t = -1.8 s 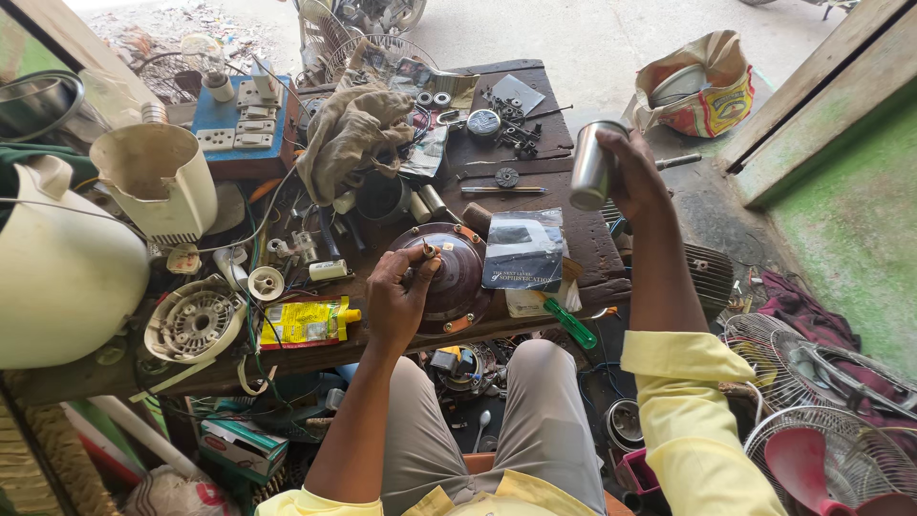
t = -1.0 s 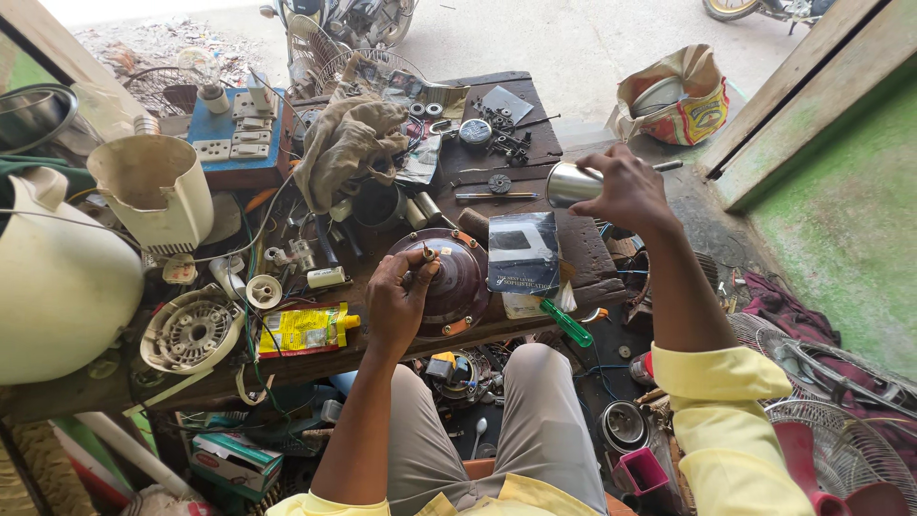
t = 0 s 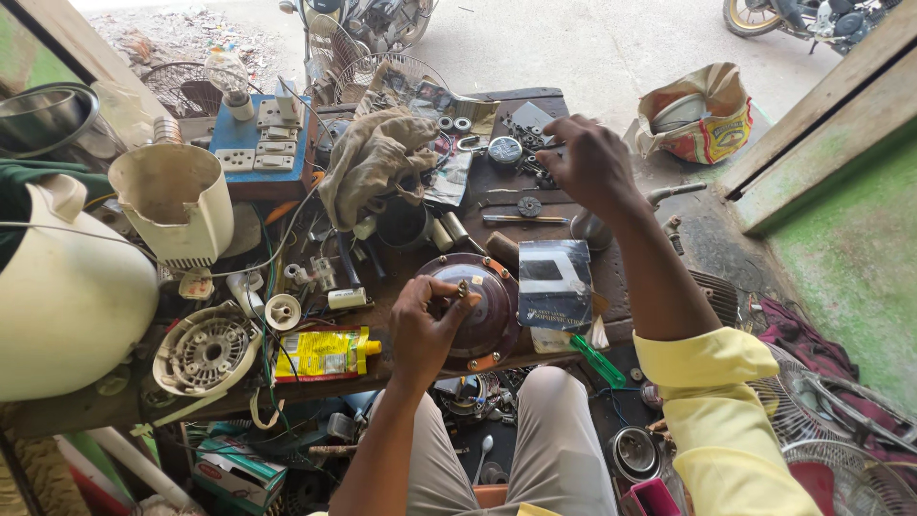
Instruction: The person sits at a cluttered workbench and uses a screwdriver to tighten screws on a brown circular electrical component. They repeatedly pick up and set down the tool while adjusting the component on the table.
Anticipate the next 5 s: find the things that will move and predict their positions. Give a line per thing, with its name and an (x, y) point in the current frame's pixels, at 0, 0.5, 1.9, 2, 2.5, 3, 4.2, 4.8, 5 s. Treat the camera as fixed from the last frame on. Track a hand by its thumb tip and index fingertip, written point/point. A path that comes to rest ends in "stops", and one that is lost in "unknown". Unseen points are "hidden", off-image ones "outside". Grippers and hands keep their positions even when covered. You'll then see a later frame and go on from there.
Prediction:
left hand: (477, 297)/(453, 295) (478, 302)/(450, 296) (472, 284)/(455, 259) (506, 289)/(477, 269) (702, 447)/(713, 378) (681, 417)/(675, 398) (366, 377)/(358, 368) (437, 301)/(433, 279) (442, 305)/(434, 281)
right hand: (538, 159)/(547, 136) (515, 143)/(507, 137) (693, 274)/(699, 261) (746, 324)/(754, 313) (757, 513)/(763, 508) (627, 515)/(635, 508) (636, 421)/(640, 413) (525, 385)/(525, 376) (526, 364)/(529, 357)

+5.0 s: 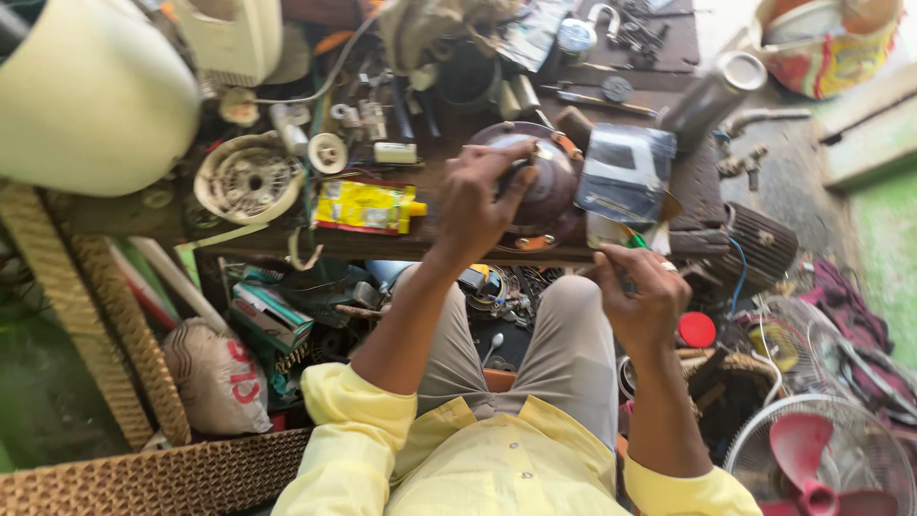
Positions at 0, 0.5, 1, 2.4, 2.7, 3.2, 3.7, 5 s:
black round cup: (466, 79) (466, 79) (466, 79) hidden (487, 79) (457, 76) (384, 71) (384, 71)
left hand: (534, 174)/(530, 149) (540, 172)/(527, 150) (346, 60)/(344, 56) (518, 109)/outside (461, 115)/(480, 47) (405, 92)/(376, 22) (447, 32)/(456, 37) (457, 139)/(449, 113)
right hand: (599, 255)/(606, 248) (540, 273)/(543, 262) (566, 324)/(568, 312) (573, 321)/(577, 310) (570, 318)/(573, 306) (565, 316)/(568, 304) (582, 321)/(585, 310) (558, 305)/(560, 294)

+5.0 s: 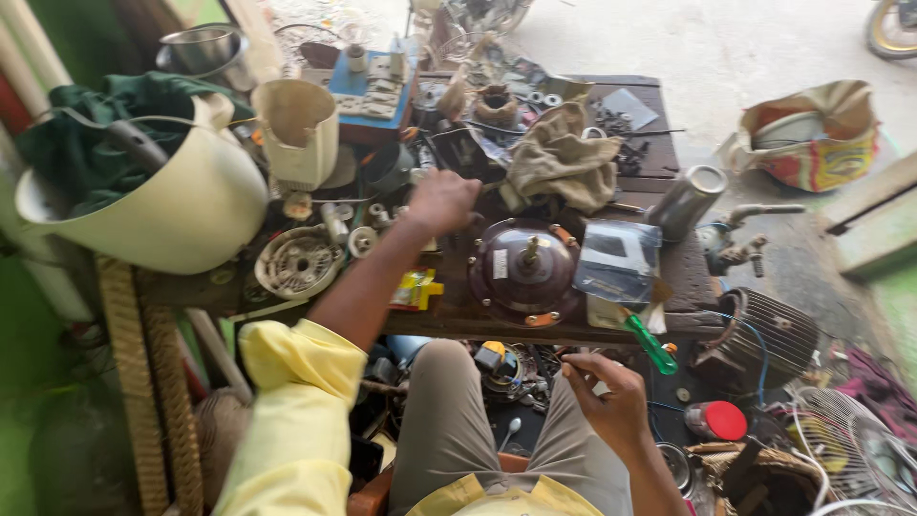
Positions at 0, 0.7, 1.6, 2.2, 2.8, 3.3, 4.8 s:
cream plastic mixer housing: (297, 132) (297, 132) (297, 132) (200, 64) (321, 134) (381, 144) (381, 144)
left hand: (472, 219)/(466, 198) (443, 215)/(425, 193) (356, 164)/(333, 147) (227, 73)/(179, 81) (375, 156)/(297, 113) (441, 216)/(414, 187) (390, 256)/(387, 238)
right hand: (565, 369)/(566, 357) (549, 381)/(552, 368) (550, 375)/(552, 362) (549, 372)/(550, 360) (549, 369)/(548, 357) (545, 369)/(545, 358) (551, 384)/(549, 372)

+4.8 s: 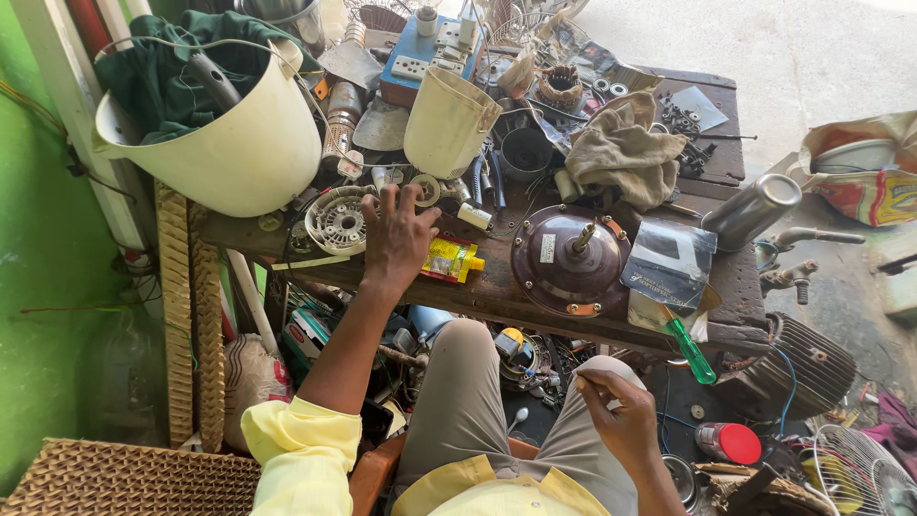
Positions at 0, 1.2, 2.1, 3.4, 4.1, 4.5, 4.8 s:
beige cloth rag: (625, 152) (625, 152) (625, 152) (549, 165) (535, 173) (519, 183) (519, 183)
left hand: (436, 232)/(436, 213) (554, 250)/(557, 223) (605, 225)/(598, 227) (549, 172)/(558, 142) (547, 204)/(551, 187) (592, 238)/(595, 222) (590, 245)/(590, 230)
right hand: (579, 384)/(579, 371) (597, 393)/(599, 381) (632, 395)/(636, 385) (631, 391)/(636, 382) (652, 374)/(656, 364) (602, 204)/(611, 197) (589, 206)/(604, 200)

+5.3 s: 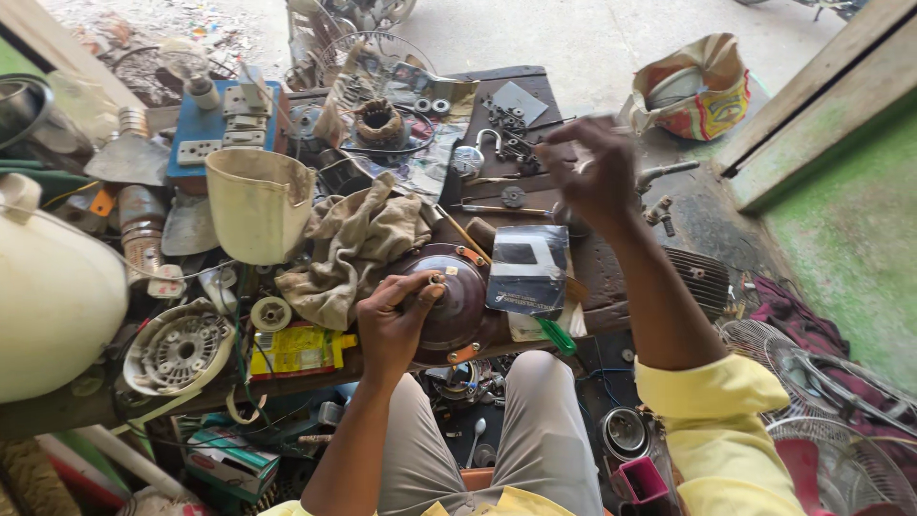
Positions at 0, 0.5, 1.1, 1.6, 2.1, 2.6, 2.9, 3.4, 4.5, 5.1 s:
steel tumbler: (576, 212) (598, 179) (581, 202) stops
left hand: (440, 289)/(433, 271) (439, 284)/(426, 273) (571, 373)/(567, 372) (692, 514)/(699, 499) (679, 469)/(688, 460) (527, 379)/(525, 369) (421, 293)/(406, 289) (425, 287)/(424, 266) (444, 294)/(423, 285) (435, 283)/(411, 286)
right hand: (541, 151)/(550, 141) (579, 178)/(606, 139) (637, 244)/(678, 196) outside (601, 513)/(612, 501) (617, 461)/(623, 452) (605, 389)/(611, 385) (525, 347)/(528, 342) outside outside

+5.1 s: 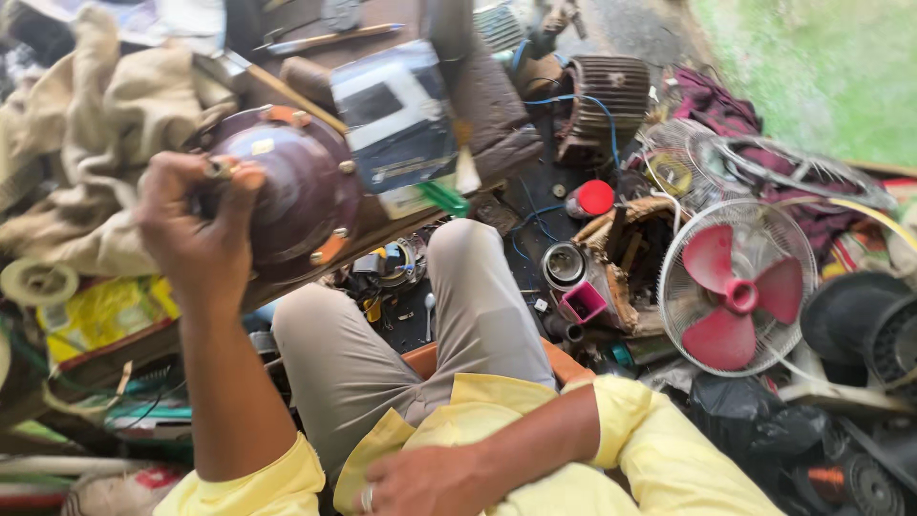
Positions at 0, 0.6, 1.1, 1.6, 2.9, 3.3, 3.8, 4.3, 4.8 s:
left hand: (253, 175)/(220, 189) (244, 178)/(199, 199) (229, 173)/(205, 187) (232, 184)/(219, 171) (240, 195)/(225, 170) (251, 194)/(228, 171) (255, 189)/(244, 166) (248, 191)/(243, 164) (244, 192)/(232, 159)
right hand: outside/(360, 511) (378, 429)/(383, 419) (378, 389)/(389, 381) (360, 402)/(365, 392) (353, 366)/(361, 363) (352, 359)/(359, 356) (215, 177)/(184, 152) (215, 166)/(194, 157) (206, 171)/(201, 129)

